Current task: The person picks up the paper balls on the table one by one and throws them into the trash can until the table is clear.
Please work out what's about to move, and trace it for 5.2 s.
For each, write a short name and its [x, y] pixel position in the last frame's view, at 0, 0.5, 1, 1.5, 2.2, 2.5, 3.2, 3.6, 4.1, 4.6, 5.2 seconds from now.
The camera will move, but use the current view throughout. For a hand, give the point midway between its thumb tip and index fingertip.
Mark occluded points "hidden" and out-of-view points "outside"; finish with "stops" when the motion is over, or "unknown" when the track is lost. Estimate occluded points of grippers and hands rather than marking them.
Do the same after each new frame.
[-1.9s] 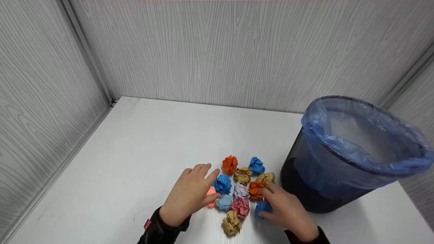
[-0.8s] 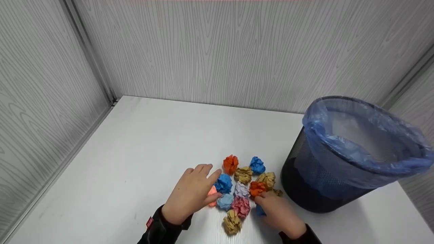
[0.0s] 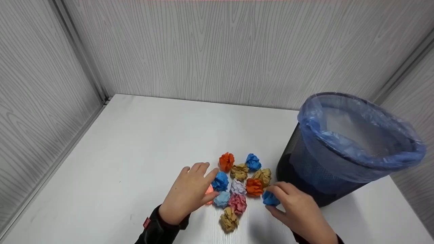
blue paper ball: [271, 198] [325, 183] [369, 145] [371, 138] hidden hidden hidden hidden hidden hidden hidden
left hand: [215, 180] [217, 181] [219, 183] [220, 182] [220, 183] [220, 183] [221, 184] [221, 184] [226, 189] [237, 207] [241, 214]
right hand: [264, 198] [321, 181] [364, 140] [366, 132] [366, 139] [363, 153] [353, 160] stops

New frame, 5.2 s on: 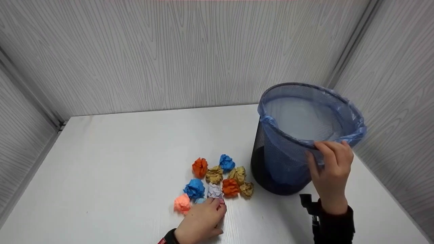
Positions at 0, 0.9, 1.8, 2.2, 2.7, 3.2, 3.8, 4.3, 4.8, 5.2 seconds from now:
pink paper ball: [221, 205] [222, 206] [222, 209] [224, 209] [233, 202] [241, 183] [266, 150] [293, 122] [302, 132] hidden
left hand: [220, 218] [220, 211] [218, 208] [220, 207] [229, 199] [238, 181] [260, 154] [287, 128] [298, 126] [285, 154]

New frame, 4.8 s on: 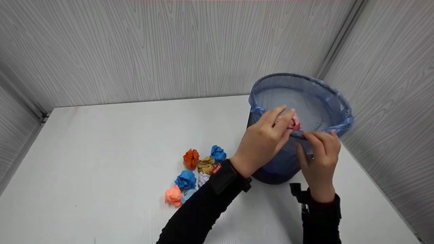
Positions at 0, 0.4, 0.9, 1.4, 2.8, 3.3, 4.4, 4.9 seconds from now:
left hand: [289, 117] [275, 144] [239, 193] [214, 205] [199, 214] [200, 210] [205, 196] [223, 183]

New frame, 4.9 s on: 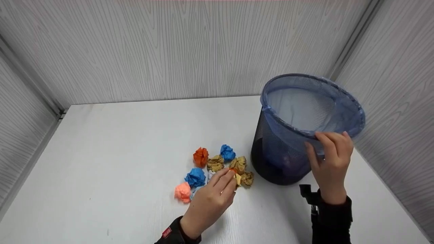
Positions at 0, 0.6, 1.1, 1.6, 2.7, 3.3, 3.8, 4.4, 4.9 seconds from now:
mustard yellow paper ball: [237, 180] [255, 170] [277, 152] [295, 128] hidden hidden hidden hidden hidden
left hand: [233, 181] [252, 171] [274, 156] [291, 132] [297, 123] [276, 151] [249, 163] [215, 188] [194, 195]

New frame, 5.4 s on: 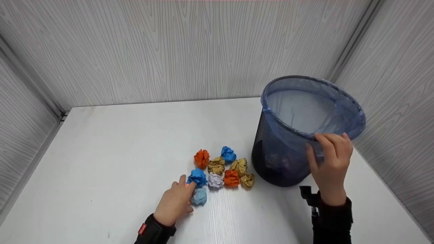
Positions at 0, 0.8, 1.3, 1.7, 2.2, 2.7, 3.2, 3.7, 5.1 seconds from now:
neon coral paper ball: hidden [191, 200] [200, 194] [207, 189] [208, 188] [206, 186] [217, 170] [245, 149] [297, 118]
blue paper ball: [197, 178] [201, 178] [210, 176] [217, 175] stops
pale blue paper ball: [199, 197] [202, 196] [209, 195] [217, 196] stops
left hand: [189, 196] [189, 191] [197, 182] [203, 178] [204, 178] [202, 174] [213, 163] [241, 148] [294, 117]

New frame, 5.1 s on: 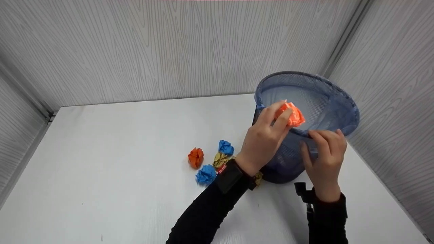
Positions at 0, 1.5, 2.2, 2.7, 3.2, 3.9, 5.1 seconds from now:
neon coral paper ball: [291, 115] [280, 153] stops
left hand: [288, 114] [255, 167] [224, 180] [212, 192] [206, 187] [203, 185] [205, 183]

